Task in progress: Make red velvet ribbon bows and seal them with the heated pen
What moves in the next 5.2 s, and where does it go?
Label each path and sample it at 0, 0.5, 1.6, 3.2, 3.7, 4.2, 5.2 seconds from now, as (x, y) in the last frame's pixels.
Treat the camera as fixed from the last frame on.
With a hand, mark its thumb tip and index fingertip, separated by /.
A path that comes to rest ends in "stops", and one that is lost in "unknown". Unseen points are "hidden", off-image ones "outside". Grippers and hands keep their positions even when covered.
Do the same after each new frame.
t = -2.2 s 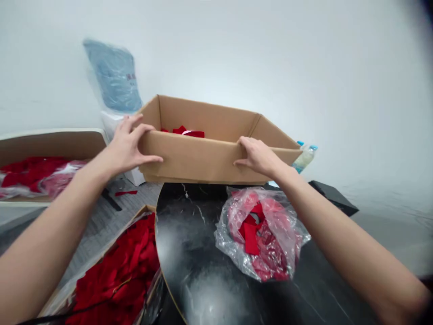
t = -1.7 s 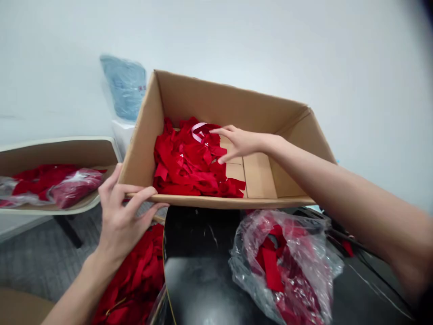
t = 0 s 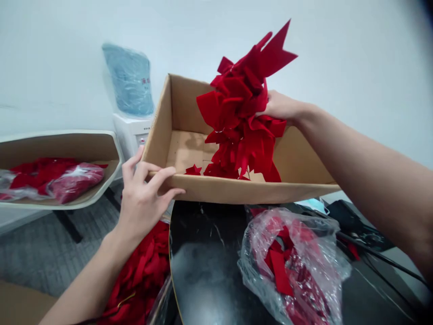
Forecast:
large open cardboard box: (233, 153) (237, 157) (238, 161) (237, 165) stops
bunch of red velvet bows: (242, 113) (266, 89) (276, 77) (220, 267) (230, 255) (226, 246) (235, 239)
left hand: (177, 183)/(177, 171) (185, 152)/(177, 129) (182, 163)/(154, 120) unknown
right hand: (247, 117)/(243, 111) (262, 101)/(266, 94) (270, 86)/(272, 79) (230, 272)/(221, 242) (227, 251)/(217, 220) unknown

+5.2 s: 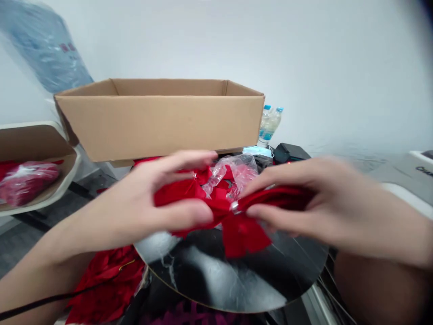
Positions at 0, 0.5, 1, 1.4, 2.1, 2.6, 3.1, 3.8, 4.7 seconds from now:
red velvet bow with long tails: (233, 209) (222, 219) (221, 218) (221, 218) (221, 218) (221, 218) (221, 218) (223, 232) (246, 227)
short red velvet strip: hidden hidden (234, 189) (235, 184) (235, 185) (234, 186) (234, 191) (284, 215) (263, 235)
left hand: (201, 197)/(206, 174) (223, 221)/(222, 217) (235, 188)/(233, 175) (231, 186)/(232, 184) (232, 193)/(233, 187) (230, 187)/(229, 180) (231, 195)/(231, 183) (222, 228)/(222, 232) (255, 240)/(246, 215)
right hand: (264, 215)/(248, 204) (226, 194)/(221, 189) (245, 186)/(241, 186) (244, 186)/(244, 180) (239, 191)/(243, 188) (239, 186)/(238, 180) (236, 193)/(231, 187) (291, 220)/(287, 216) (270, 239)/(264, 237)

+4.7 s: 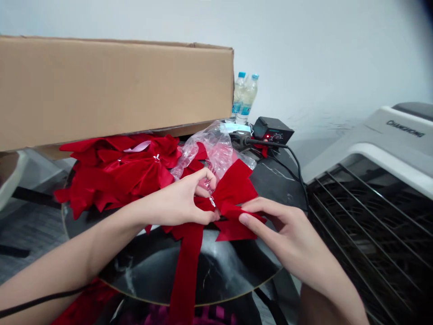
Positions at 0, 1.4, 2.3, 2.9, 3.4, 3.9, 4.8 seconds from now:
red velvet bow with long tails: (211, 206) (211, 189) (215, 191) (215, 193) (215, 192) (217, 197) (226, 199)
short red velvet strip: (233, 212) (218, 188) (218, 187) (219, 188) (220, 189) (221, 197) (225, 206)
left hand: (224, 219)/(213, 192) (213, 180)/(212, 182) (215, 181)/(213, 180) (216, 186)/(215, 182) (216, 185)/(214, 183) (217, 188)/(205, 184) (219, 206)/(214, 189)
right hand: (242, 215)/(235, 214) (220, 195)/(220, 193) (221, 195)/(221, 204) (224, 197)/(224, 206) (224, 198)/(226, 203) (224, 204)/(228, 212) (232, 210)/(232, 209)

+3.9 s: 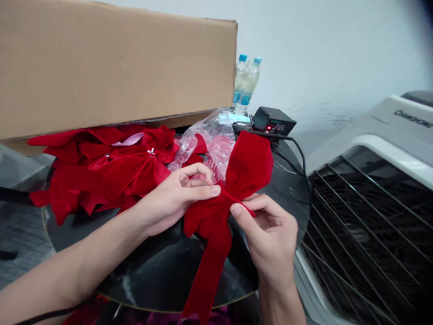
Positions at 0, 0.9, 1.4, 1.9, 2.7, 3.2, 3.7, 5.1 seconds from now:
red velvet bow with long tails: (225, 198) (235, 199) (227, 209) (232, 206) (218, 176) (220, 180) (218, 187) (220, 202)
short red velvet strip: (229, 197) (234, 206) (227, 207) (231, 202) (218, 178) (230, 188) (227, 200) (222, 199)
left hand: (224, 188)/(211, 183) (227, 208)/(220, 188) (231, 208)/(225, 210) (237, 201)/(236, 202) (217, 174)/(211, 166) (222, 176)/(216, 176) (222, 181)/(214, 199) (226, 203)/(220, 185)
right hand: (232, 205)/(237, 213) (241, 210)/(243, 211) (251, 231)/(238, 228) unknown

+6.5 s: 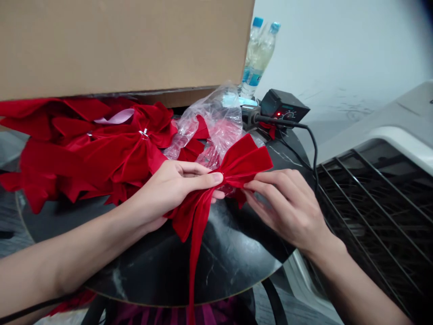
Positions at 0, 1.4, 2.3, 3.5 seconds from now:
red velvet bow with long tails: (221, 179) (212, 162) (228, 175) (238, 186)
short red velvet strip: (233, 182) (212, 165) (227, 175) (238, 186)
left hand: (229, 177)/(222, 182) (216, 159)/(213, 154) (224, 167)/(227, 154) (232, 191)/(234, 188)
right hand: (253, 193)/(246, 185) (220, 181)/(216, 178) (235, 171)/(232, 180) (236, 184)/(238, 190)

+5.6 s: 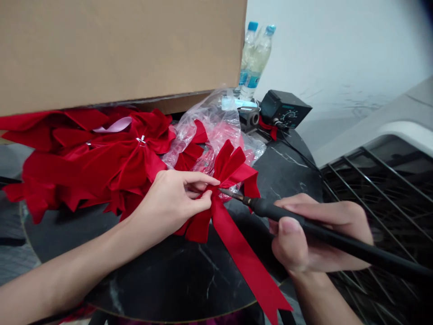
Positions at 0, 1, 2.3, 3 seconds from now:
black corded heated pen: (288, 218) (294, 227) (336, 221) (277, 115)
right hand: (273, 213)/(285, 213) (276, 222)/(282, 222) (309, 205)/(318, 213) (272, 116)/(279, 117)

